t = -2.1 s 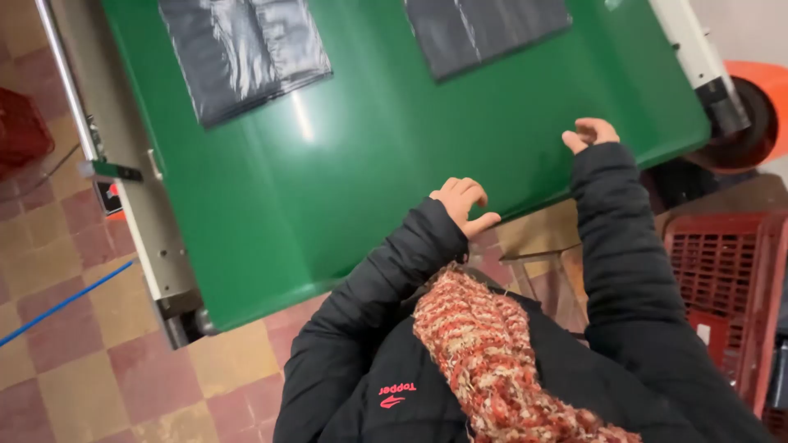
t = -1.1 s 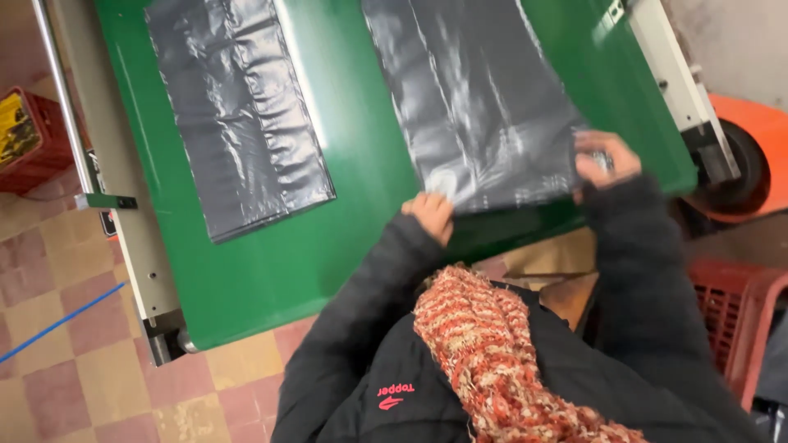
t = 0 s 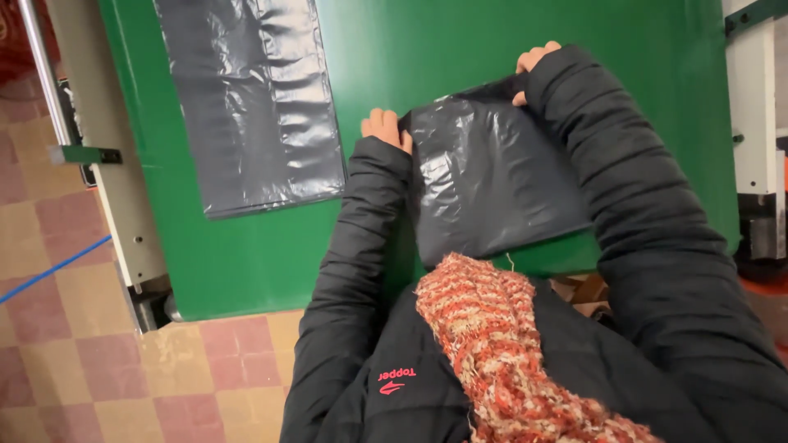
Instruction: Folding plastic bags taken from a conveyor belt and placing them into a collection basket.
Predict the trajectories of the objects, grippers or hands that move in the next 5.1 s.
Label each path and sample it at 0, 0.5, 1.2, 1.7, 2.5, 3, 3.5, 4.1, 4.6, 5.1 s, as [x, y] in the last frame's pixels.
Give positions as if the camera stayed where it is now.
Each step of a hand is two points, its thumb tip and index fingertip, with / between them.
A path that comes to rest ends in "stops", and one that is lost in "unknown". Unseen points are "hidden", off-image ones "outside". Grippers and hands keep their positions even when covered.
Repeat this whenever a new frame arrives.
dark gray plastic bag: [495, 172] [480, 194] [500, 203] [517, 193] [519, 200] stops
dark gray plastic bag: [252, 96] [252, 96] [252, 96] [252, 96] [221, 129] [246, 159] [324, 129] [282, 155] [274, 174] [341, 178]
left hand: [404, 132]/[392, 120] [370, 173]/[420, 161] [446, 258]/[443, 251] [489, 190]/[485, 176] [324, 192]/[306, 169] [271, 257]/[269, 249] [266, 75]/[258, 69] [240, 136]/[293, 128] [287, 202]/[283, 196] [317, 162]/[313, 155]
right hand: [517, 103]/[524, 74] [541, 187]/[549, 179] [507, 260]/[492, 233] [538, 203]/[525, 192] [325, 189]/[315, 147] [394, 237]/[387, 231] [366, 44]/[366, 31] [368, 142]/[358, 141] [343, 167]/[341, 160] [383, 183]/[382, 172]

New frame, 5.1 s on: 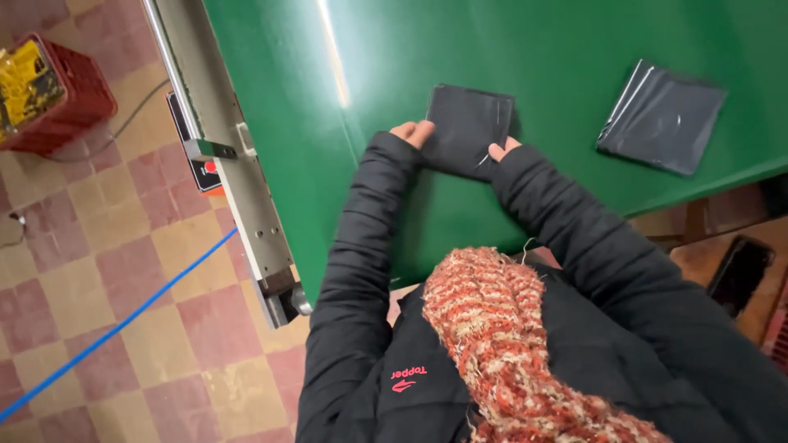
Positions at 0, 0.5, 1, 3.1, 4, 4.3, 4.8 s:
dark gray plastic bag: [468, 132] [582, 123] [647, 105] hidden hidden hidden hidden
left hand: [419, 134]/[412, 130] [540, 118]/[527, 113] [622, 100]/[593, 86] [575, 231]/[558, 234] [591, 204]/[585, 163] [615, 195]/[601, 138] [571, 200]/[569, 189]
right hand: [491, 144]/[483, 136] [590, 140]/[636, 106] [655, 122]/[697, 86] outside [699, 86]/[756, 62] [680, 94]/[730, 60] [755, 128]/[736, 122]

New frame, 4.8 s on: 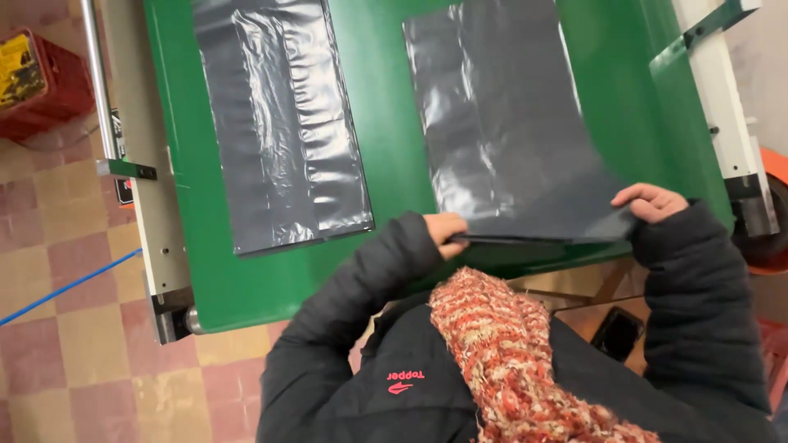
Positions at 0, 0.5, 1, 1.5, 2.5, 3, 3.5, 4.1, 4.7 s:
dark gray plastic bag: [507, 129] [500, 112] [495, 118] [506, 142] [530, 145] [532, 139] stops
dark gray plastic bag: [283, 121] [283, 121] [283, 121] [283, 121] [283, 121] [292, 150] [308, 164] [365, 161] [348, 172]
left hand: [461, 237]/[461, 227] [419, 79]/[409, 81] [439, 117]/[467, 115] [444, 185]/[426, 150] [492, 143]/[470, 133] [354, 236]/[333, 203] [304, 257]/[301, 245] [299, 123]/[292, 117] [316, 166]/[317, 153]
right hand: [629, 194]/[619, 187] [544, 51]/[554, 50] [535, 67]/[544, 58] [564, 158]/[560, 153] [568, 172]/[570, 169] [381, 199]/[377, 171] [395, 232]/[384, 222] [398, 107]/[406, 81] [403, 172]/[391, 166]

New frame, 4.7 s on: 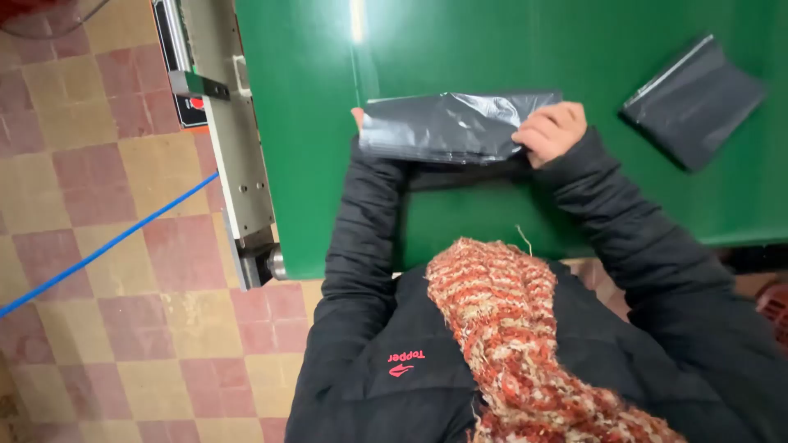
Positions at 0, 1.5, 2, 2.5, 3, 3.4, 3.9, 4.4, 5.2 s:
dark gray plastic bag: [458, 133] [583, 163] [647, 127] [734, 187] outside outside outside outside hidden
left hand: [411, 118]/[408, 99] [555, 151]/[532, 140] [639, 102]/[614, 77] [742, 186]/[758, 171] [665, 223]/[679, 216] [688, 239]/[702, 235] [763, 274]/outside [724, 252]/[753, 252] [637, 206]/[657, 164]
right hand: [529, 140]/[518, 133] [577, 174]/[624, 148] [654, 145]/[681, 134] [771, 196]/outside outside outside outside outside outside

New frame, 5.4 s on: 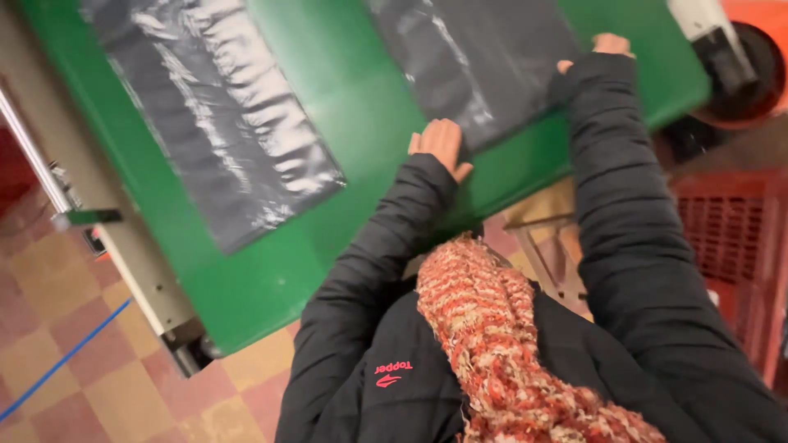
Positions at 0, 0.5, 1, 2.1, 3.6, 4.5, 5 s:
dark gray plastic bag: [474, 62] [464, 41] [453, 68] [448, 77] [478, 80] stops
dark gray plastic bag: [215, 111] [215, 111] [215, 111] [215, 111] [215, 111] [256, 165] [281, 102]
left hand: [467, 171]/[457, 129] [476, 160]/[460, 132] [402, 101]/[403, 91] [337, 94]/[384, 83] [376, 168]/[343, 143] [298, 248]/[296, 242] [217, 96]/[211, 99]
right hand: [560, 71]/[595, 53] [570, 32]/outside [607, 15]/[561, 44] [523, 82]/[515, 75] [462, 128]/[460, 117] [418, 185]/[409, 177] [305, 23]/[307, 9]

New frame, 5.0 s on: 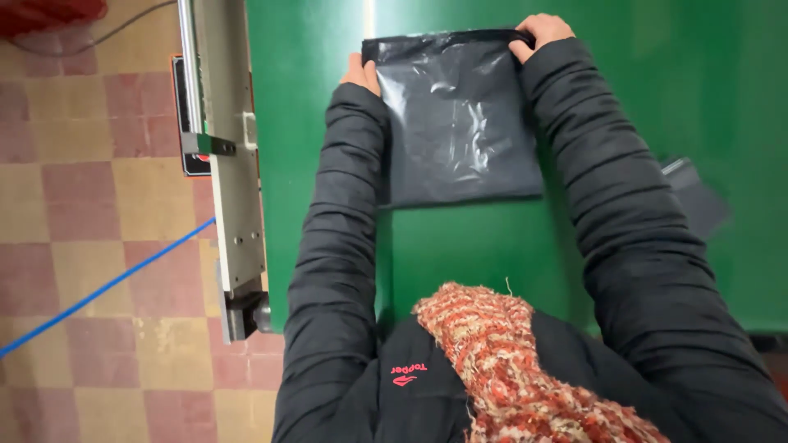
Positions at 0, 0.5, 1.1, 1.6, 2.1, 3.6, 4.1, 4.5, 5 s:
dark gray plastic bag: [453, 118] [449, 132] [452, 162] [462, 183] [534, 204] hidden hidden hidden hidden
left hand: [372, 63]/[361, 60] [373, 107]/[412, 111] [397, 201]/[399, 191] [423, 158]/[408, 168] [500, 188]/[493, 177] [668, 315]/[686, 301] [600, 286]/[612, 275] [598, 289]/[591, 278] [571, 292]/[563, 286]
right hand: [512, 45]/[523, 33] [495, 92]/[499, 80] [443, 209]/[430, 185] [483, 200]/[478, 197] [525, 220]/[566, 197] unknown

